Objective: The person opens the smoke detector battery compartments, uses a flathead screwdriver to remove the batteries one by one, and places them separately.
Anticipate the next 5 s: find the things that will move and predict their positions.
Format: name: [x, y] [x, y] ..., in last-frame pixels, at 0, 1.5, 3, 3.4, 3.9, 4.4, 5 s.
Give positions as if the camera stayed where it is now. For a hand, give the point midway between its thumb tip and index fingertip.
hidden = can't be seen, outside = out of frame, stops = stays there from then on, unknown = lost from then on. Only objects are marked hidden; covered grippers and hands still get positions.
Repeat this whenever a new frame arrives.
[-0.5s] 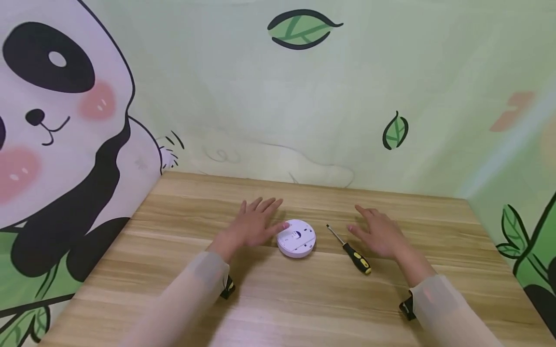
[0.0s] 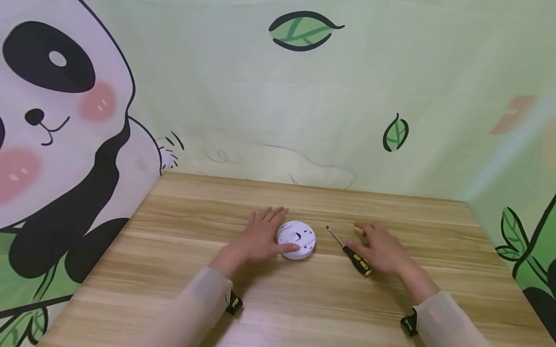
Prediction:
black and yellow screwdriver: [348, 251] [349, 249] [345, 230] [349, 229] [349, 231] [347, 236] [346, 239]
left hand: [289, 223] [292, 235] stops
right hand: [342, 227] [344, 253] [343, 231] [347, 229] [346, 231] [345, 236] [344, 239]

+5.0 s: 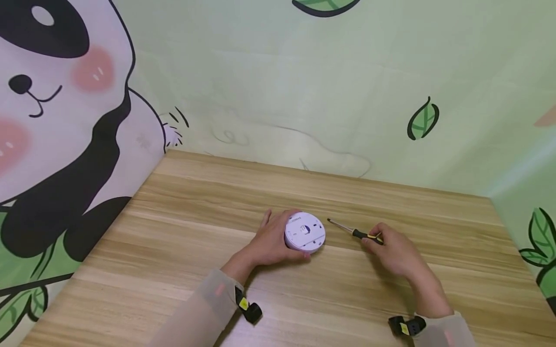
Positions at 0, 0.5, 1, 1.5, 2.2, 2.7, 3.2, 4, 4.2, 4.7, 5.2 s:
right hand: [356, 233] [355, 240] [358, 241] [353, 233] [321, 231] [304, 232] stops

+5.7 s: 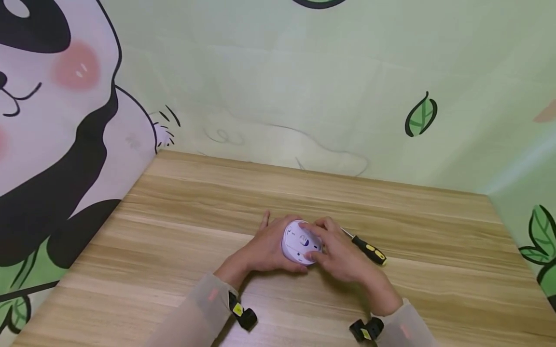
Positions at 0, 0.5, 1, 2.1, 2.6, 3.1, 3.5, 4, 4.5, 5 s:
white oval mounting plate: [304, 240] [305, 239] [305, 238] [308, 237] [309, 236] [311, 234] [312, 233] [313, 231] [314, 229] [318, 224]
right hand: [298, 234] [299, 233] [299, 232] [302, 230] [302, 231] [303, 230] [305, 230] [306, 233] [309, 235] [314, 231]

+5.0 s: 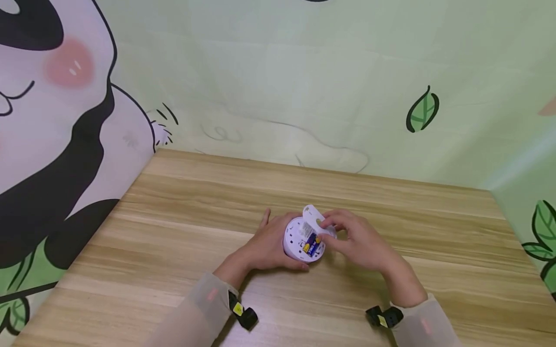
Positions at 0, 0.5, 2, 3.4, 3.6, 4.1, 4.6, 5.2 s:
white oval mounting plate: [318, 222] [321, 215] [368, 210] [372, 222] [371, 223] [372, 223] [371, 223] [368, 217]
right hand: [314, 229] [318, 223] [354, 211] [361, 218] [361, 218] [362, 218] [361, 218] [362, 213]

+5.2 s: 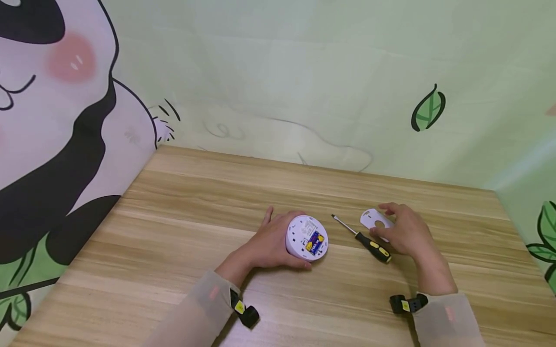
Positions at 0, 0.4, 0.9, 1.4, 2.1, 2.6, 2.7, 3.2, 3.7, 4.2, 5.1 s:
white round smoke detector: [308, 238] [307, 239] [307, 238] [308, 235] [308, 232] [306, 232] [306, 233] [303, 230] [299, 225] [297, 221] [296, 219]
black and yellow screwdriver: [361, 238] [361, 238] [361, 238] [361, 237] [360, 237] [360, 237] [360, 236] [359, 232] [355, 230] [350, 229] [342, 233]
left hand: [303, 235] [304, 235] [304, 235] [303, 233] [302, 226] [302, 229] [302, 229] [299, 227] [298, 222] [295, 219] [294, 218]
right hand: [365, 213] [363, 212] [354, 222] [350, 232] [349, 235] [351, 235] [351, 234] [351, 231] [347, 229] [341, 227] [334, 231]

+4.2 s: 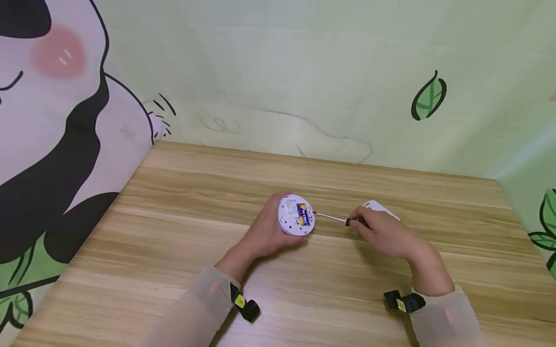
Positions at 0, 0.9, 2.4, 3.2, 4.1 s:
black and yellow screwdriver: [349, 222] [342, 226] [340, 231] [338, 236] [331, 241]
right hand: [341, 220] [333, 225] [329, 230] [328, 235] [322, 242]

